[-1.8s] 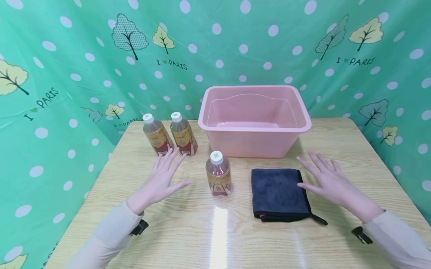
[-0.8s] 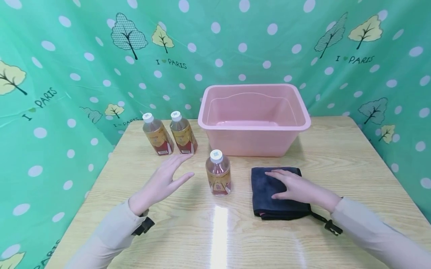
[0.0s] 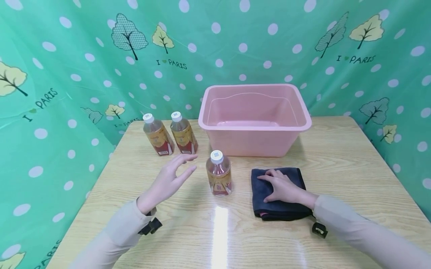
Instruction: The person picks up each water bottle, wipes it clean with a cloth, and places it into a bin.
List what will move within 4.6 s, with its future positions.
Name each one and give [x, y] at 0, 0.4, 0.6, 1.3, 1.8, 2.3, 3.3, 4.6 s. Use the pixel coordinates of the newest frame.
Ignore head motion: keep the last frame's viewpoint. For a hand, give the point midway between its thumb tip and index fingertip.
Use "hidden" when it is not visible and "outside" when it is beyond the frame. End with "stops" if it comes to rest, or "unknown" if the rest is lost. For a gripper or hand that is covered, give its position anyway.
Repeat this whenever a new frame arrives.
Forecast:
dark navy cloth: [280, 194] [279, 195] [279, 195] [275, 197] [269, 193] [262, 188] [245, 181] [238, 182]
left hand: [193, 163] [195, 161] [196, 160] [208, 156] [213, 158] stops
right hand: [259, 191] [259, 194] [260, 194] [259, 189] [258, 183] [255, 175] [237, 164] [234, 168]

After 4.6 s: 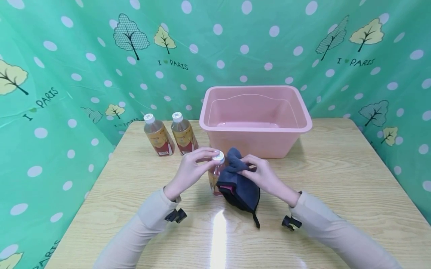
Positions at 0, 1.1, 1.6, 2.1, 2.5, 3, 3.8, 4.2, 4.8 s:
dark navy cloth: [239, 183] [246, 187] [250, 191] [253, 194] [250, 190] [246, 184] [247, 188] [249, 190] [252, 194]
right hand: [235, 169] [238, 174] [237, 179] [237, 182] [237, 177] [236, 170] [237, 175] [236, 178] [237, 183]

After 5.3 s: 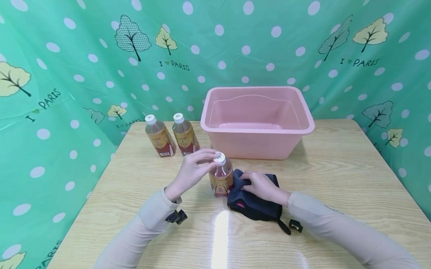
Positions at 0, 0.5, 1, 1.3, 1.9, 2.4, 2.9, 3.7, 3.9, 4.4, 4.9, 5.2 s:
dark navy cloth: [254, 197] [249, 191] [246, 185] [246, 185] [248, 190] [250, 193] [253, 195] [256, 195] [260, 194] [267, 193] stops
right hand: [238, 185] [238, 177] [237, 170] [237, 172] [238, 177] [238, 180] [238, 183] [243, 182] [248, 181] [260, 180] [263, 180] [264, 180]

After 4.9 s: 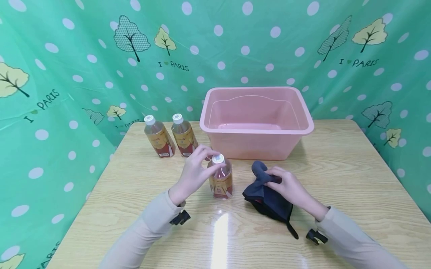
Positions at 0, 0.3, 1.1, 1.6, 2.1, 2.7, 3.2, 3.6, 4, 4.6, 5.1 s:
dark navy cloth: [268, 194] [268, 193] [267, 193] [267, 193] [263, 190] [254, 183] [247, 182] [244, 182] [244, 183] [245, 186] [249, 191]
right hand: [263, 180] [263, 180] [262, 180] [262, 180] [259, 176] [248, 169] [240, 167] [237, 167] [238, 169] [239, 172] [239, 178]

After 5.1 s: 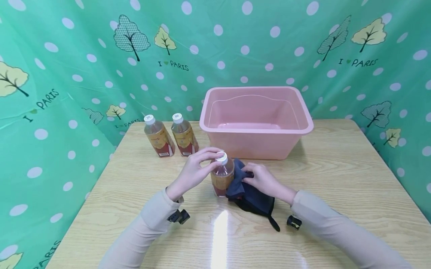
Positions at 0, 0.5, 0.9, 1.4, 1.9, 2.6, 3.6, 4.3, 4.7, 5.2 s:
dark navy cloth: [249, 191] [254, 194] [251, 191] [247, 185] [246, 184] [246, 187] [253, 193] [265, 193] [269, 193] [269, 194]
right hand: [239, 178] [239, 182] [239, 179] [239, 171] [238, 169] [238, 174] [240, 181] [257, 180] [263, 181] [265, 181]

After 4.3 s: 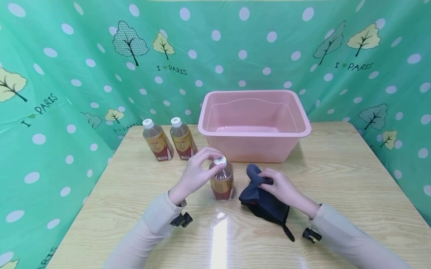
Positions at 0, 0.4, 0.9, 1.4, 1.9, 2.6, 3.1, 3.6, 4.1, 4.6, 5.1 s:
dark navy cloth: [264, 197] [268, 197] [268, 197] [268, 197] [260, 192] [248, 186] [247, 187] [251, 193] [255, 196] [250, 192] [248, 186]
right hand: [256, 183] [262, 184] [263, 184] [263, 184] [256, 178] [241, 171] [240, 173] [240, 180] [240, 184] [240, 179] [240, 171]

